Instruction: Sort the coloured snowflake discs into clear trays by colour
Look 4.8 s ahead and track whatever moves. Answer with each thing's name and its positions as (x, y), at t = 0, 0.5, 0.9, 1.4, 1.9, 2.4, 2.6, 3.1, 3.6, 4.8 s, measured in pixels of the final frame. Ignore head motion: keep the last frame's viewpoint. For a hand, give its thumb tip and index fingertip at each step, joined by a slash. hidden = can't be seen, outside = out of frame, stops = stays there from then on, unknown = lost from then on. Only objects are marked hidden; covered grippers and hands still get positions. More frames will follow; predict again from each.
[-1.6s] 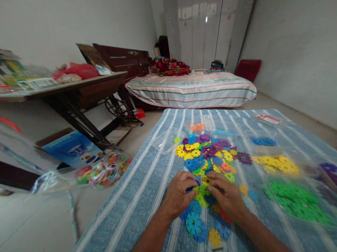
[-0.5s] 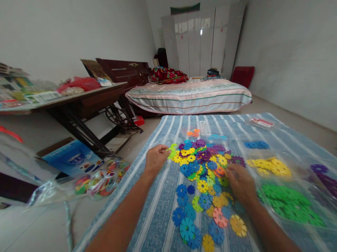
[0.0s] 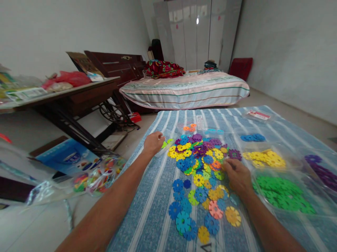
small dark blue disc: (187, 184) (187, 184) (188, 183) (200, 166) (203, 165) (199, 166) (196, 162) (186, 163) (155, 151) hidden
left hand: (164, 138)/(163, 138) (186, 187)/(184, 183) (187, 185)/(187, 186) (200, 169)/(200, 171) (202, 166)/(203, 166) (197, 168)/(196, 168) (194, 167)/(193, 168) (184, 164)/(184, 165) (154, 150)/(154, 151) (162, 158)/(161, 160)

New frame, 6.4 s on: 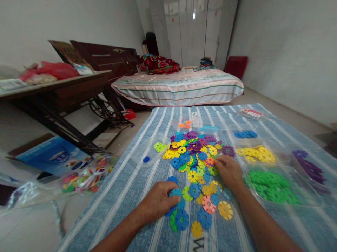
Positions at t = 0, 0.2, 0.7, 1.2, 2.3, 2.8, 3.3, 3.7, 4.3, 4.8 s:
turquoise snowflake disc: (176, 195) (183, 174) (196, 140) (207, 113) hidden (205, 113) (205, 107) (206, 122) hidden hidden
left hand: (180, 200)/(177, 203) (188, 180)/(186, 180) (203, 129)/(202, 129) (182, 156)/(181, 158) (207, 114)/(205, 113) (204, 117)/(203, 115) (205, 111)/(205, 109) (207, 117)/(206, 116) (192, 154)/(191, 154) (177, 177)/(177, 176)
right hand: (217, 161)/(215, 163) (216, 160)/(214, 163) (216, 159)/(214, 161) (216, 160)/(215, 162) (208, 161)/(210, 167) (208, 159)/(210, 165) (214, 158)/(210, 159) (216, 157)/(213, 158) (216, 157)/(213, 159) (215, 159)/(213, 162)

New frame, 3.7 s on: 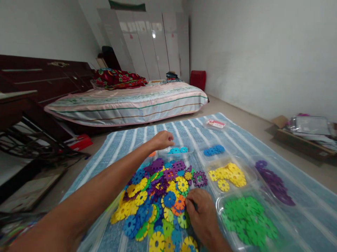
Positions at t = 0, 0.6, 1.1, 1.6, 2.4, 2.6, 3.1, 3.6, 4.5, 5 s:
left hand: (174, 145)/(173, 143) (153, 221)/(154, 215) outside outside outside outside outside outside outside outside
right hand: (190, 201)/(187, 204) (191, 202)/(188, 205) (190, 205)/(188, 209) (190, 207)/(189, 210) (190, 207)/(189, 209) (191, 208)/(189, 209) (191, 209)/(189, 209) (189, 210)/(187, 213) (177, 220)/(176, 222) (172, 213)/(173, 214)

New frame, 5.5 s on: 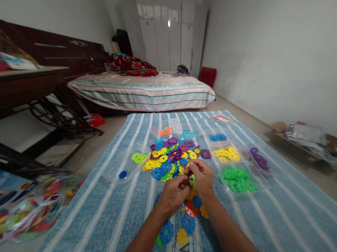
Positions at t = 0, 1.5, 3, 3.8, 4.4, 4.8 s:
blue snowflake disc: hidden (199, 202) (201, 201) (200, 201) (201, 195) hidden
left hand: (189, 188)/(191, 188) (157, 170)/(158, 171) stops
right hand: (191, 162)/(189, 165) (201, 160)/(200, 158) (202, 205)/(201, 200) (196, 209)/(200, 199) (203, 201)/(200, 200) (198, 157)/(199, 162)

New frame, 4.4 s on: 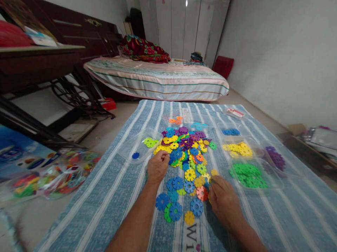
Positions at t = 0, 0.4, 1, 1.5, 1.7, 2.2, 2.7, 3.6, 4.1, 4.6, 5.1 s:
blue snowflake disc: (177, 183) (177, 183) (177, 183) (177, 183) (177, 183) (177, 183) (177, 183) hidden hidden (170, 187) (174, 179)
right hand: (211, 188)/(208, 187) (211, 146)/(211, 151) (201, 140)/(202, 145) (190, 196)/(189, 187) (191, 193)/(189, 188) (209, 163)/(205, 163) (197, 173)/(194, 170) (185, 184)/(182, 182) (217, 138)/(218, 136) (166, 195)/(170, 183) (175, 183)/(172, 184)

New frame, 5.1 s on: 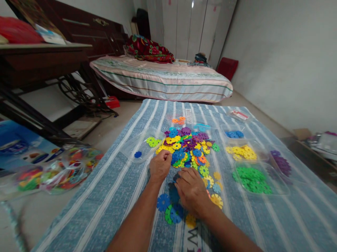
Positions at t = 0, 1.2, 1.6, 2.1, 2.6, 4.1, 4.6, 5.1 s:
blue snowflake disc: (163, 203) (163, 203) (162, 204) (165, 199) (235, 129) hidden hidden hidden
right hand: (177, 184)/(174, 184) (177, 199)/(175, 198) (160, 214)/(164, 194) (167, 199)/(167, 200) (240, 128)/(239, 129) (210, 164)/(211, 168) (225, 162)/(223, 161) (201, 214)/(195, 200)

